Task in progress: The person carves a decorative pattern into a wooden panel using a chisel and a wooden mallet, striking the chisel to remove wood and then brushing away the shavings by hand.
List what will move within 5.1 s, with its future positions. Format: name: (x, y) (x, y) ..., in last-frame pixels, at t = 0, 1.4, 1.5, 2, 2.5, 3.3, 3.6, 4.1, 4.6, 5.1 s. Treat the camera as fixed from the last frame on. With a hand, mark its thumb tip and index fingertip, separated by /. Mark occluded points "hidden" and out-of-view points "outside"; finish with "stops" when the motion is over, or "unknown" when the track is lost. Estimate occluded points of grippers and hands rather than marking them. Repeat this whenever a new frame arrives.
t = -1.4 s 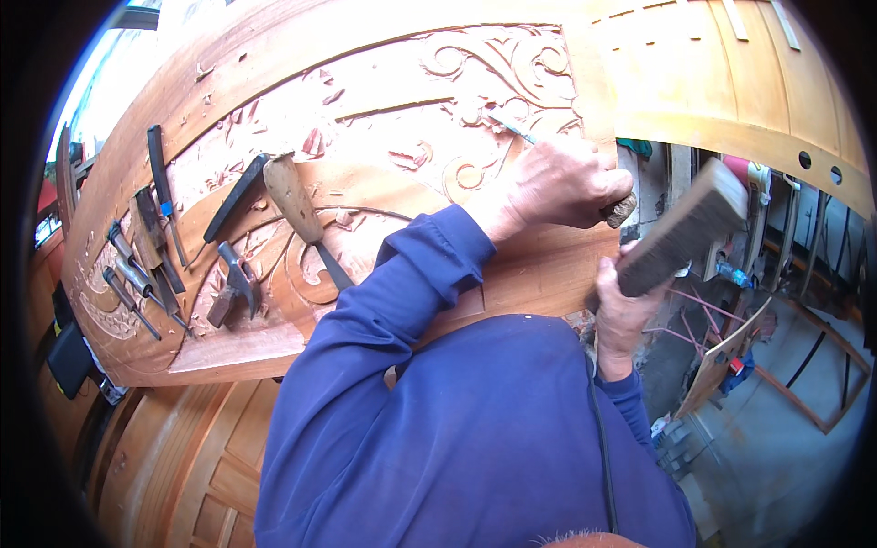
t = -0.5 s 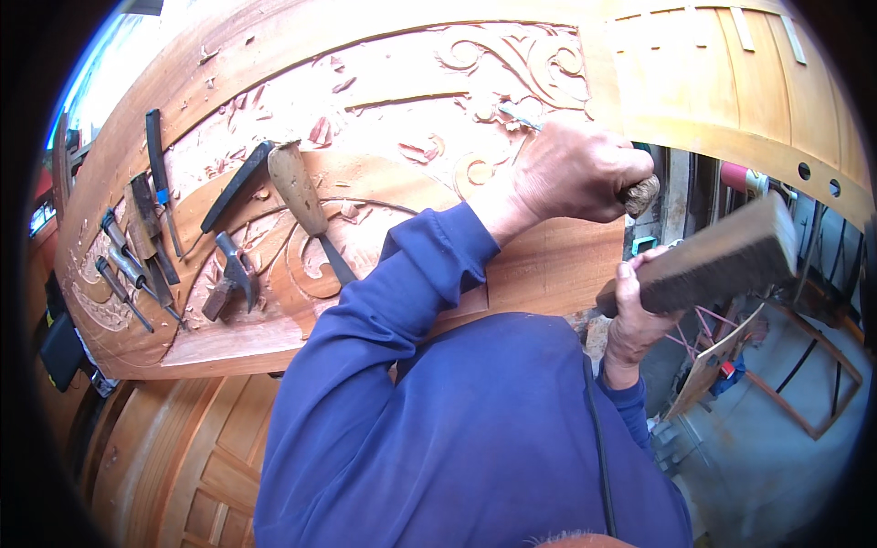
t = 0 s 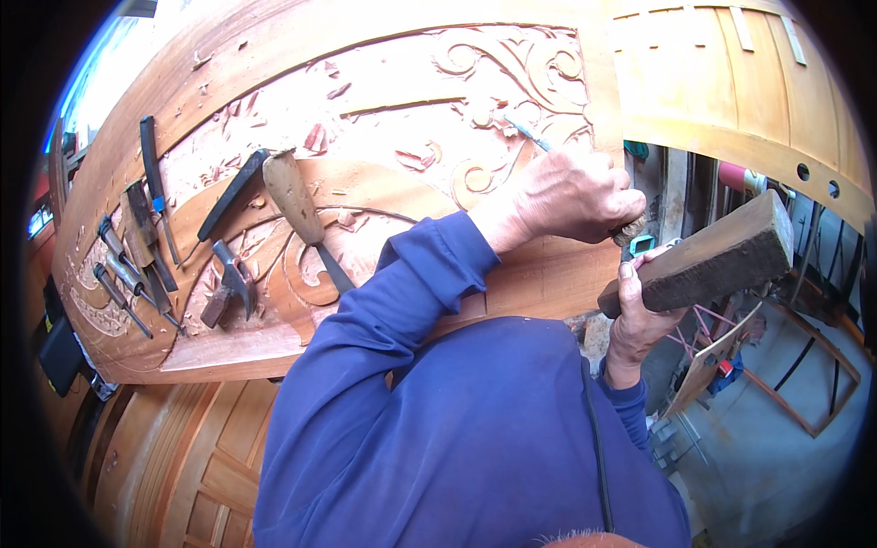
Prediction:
wooden-handled carving chisel: (573, 175) (576, 164) (576, 158) (572, 138) (587, 105) (582, 126) (554, 190) (558, 208) (598, 242) (478, 244)
dark wooden block mallet: (702, 260) (699, 264) (665, 222) (726, 259) (700, 198) (710, 197) (691, 206) (697, 183) (679, 196) (686, 178)
left hand: (619, 209)/(610, 206) (622, 194)/(616, 185) (626, 193)/(622, 181) (637, 164)/(632, 145) (652, 108)/(657, 108) (637, 138)/(645, 116) (607, 180)/(603, 183) (604, 238)/(619, 184) (615, 228)/(623, 206) (487, 232)/(434, 236)
right hand: (626, 266)/(658, 255) (603, 265)/(657, 240) (605, 260)/(645, 240) (638, 253)/(694, 222) (632, 235)/(683, 206) (643, 227)/(675, 199) (636, 243)/(686, 215) (643, 222)/(676, 196) (643, 230)/(662, 209) (662, 224)/(679, 181)

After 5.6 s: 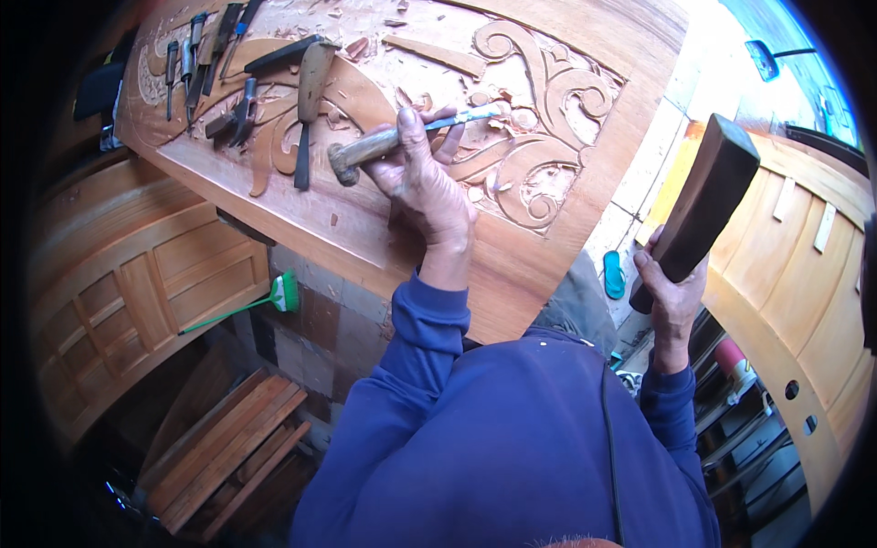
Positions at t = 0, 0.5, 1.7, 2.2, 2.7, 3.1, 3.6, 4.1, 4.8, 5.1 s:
wooden-handled carving chisel: (407, 134) (409, 125) (432, 102) (447, 92) (434, 105) (452, 118) (440, 208) (392, 144) (427, 73) (425, 70)
dark wooden block mallet: (700, 205) (718, 127) (195, 101) (354, 71) outside (220, 71) (568, 21) (689, 181) (709, 69) outside
left hand: (406, 114)/(387, 128) (408, 104)/(383, 118) (452, 84)/(436, 101) (451, 60)/(421, 63) (453, 90)/(416, 84) (485, 92)/(453, 83) (461, 187)/(423, 164) (346, 108)/(374, 97) (362, 30)/(411, 41) (405, 10)/(426, 38)
right hand: (640, 255)/(674, 226) (665, 207)/(683, 168) (343, 2)/(148, 88) outside/(338, 20) unknown

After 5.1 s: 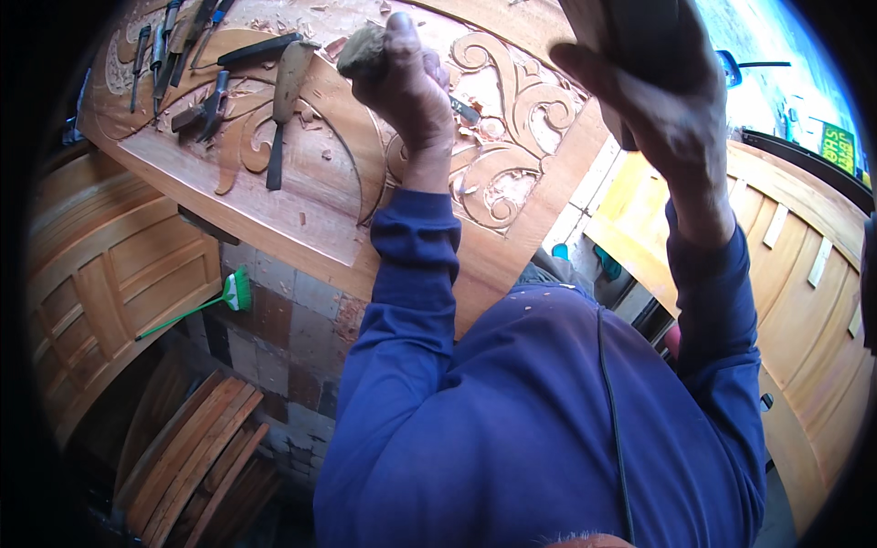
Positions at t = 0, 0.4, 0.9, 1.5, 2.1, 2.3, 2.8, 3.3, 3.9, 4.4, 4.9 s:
wooden-handled carving chisel: (408, 79) (418, 92) (414, 139) (436, 203) (445, 213) (453, 213) (439, 257) (418, 275) (319, 189) (282, 94) (306, 166)
dark wooden block mallet: (637, 34) (416, 19) (476, 7) (650, 218) (590, 255) (591, 283) (555, 290) (531, 297) (549, 313) (545, 331) (535, 315)
left hand: (398, 19)/(412, 48) (416, 28)/(422, 57) (413, 102)/(429, 127) (504, 189)/(450, 126) (495, 208)/(434, 163) (498, 212)/(441, 160) (489, 263)/(467, 195) (466, 280)/(448, 224) (344, 183)/(328, 167) (299, 93)/(300, 51) (341, 170)/(330, 125)
right hand: (544, 25)/outside outside (571, 31)/outside (632, 241)/(646, 213) (590, 280)/(598, 253) (586, 312)/(598, 286) (545, 323)/(569, 306) (519, 325)/(541, 313) (520, 329)/(531, 324) (502, 332)/(511, 312) (483, 323)/(488, 300)

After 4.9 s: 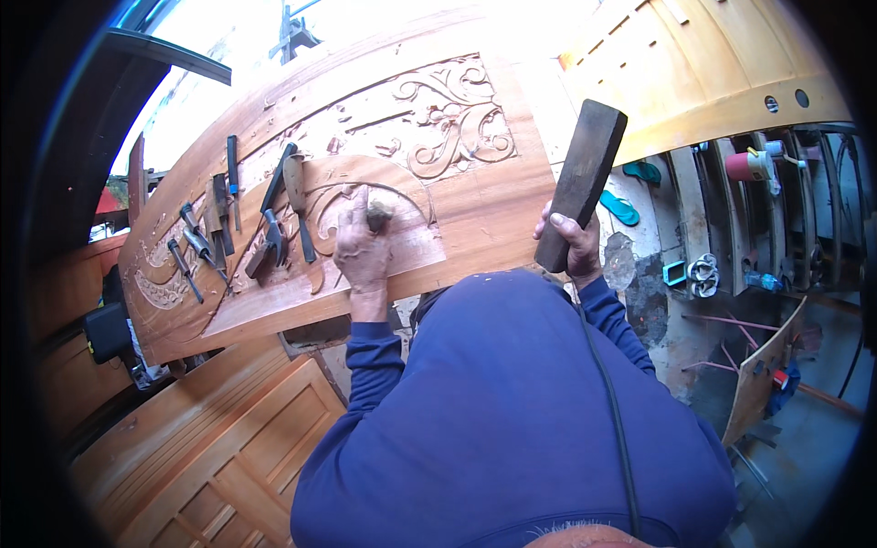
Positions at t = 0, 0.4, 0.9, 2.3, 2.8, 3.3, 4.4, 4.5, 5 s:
wooden-handled carving chisel: (367, 226) (370, 235) (361, 225) (493, 108) (485, 105) (484, 110) (479, 102) stops
dark wooden block mallet: (582, 182) (585, 184) (584, 179) (617, 163) (611, 154) (608, 140) (590, 112) (559, 113) (596, 98)
left hand: (393, 214)/(364, 188) (406, 203)/(356, 181) (385, 199)/(360, 194) (539, 108)/(523, 93) (530, 105)/(510, 91) (529, 107)/(513, 93) (522, 100)/(505, 85) stops
right hand: (558, 217)/(551, 208) (558, 221)/(553, 210) (557, 220)/(553, 208) (598, 193)/(598, 186) (593, 188)/(591, 182) (589, 175)/(590, 168) (558, 157)/(585, 115) (552, 161)/(572, 111) (558, 143)/(591, 101)

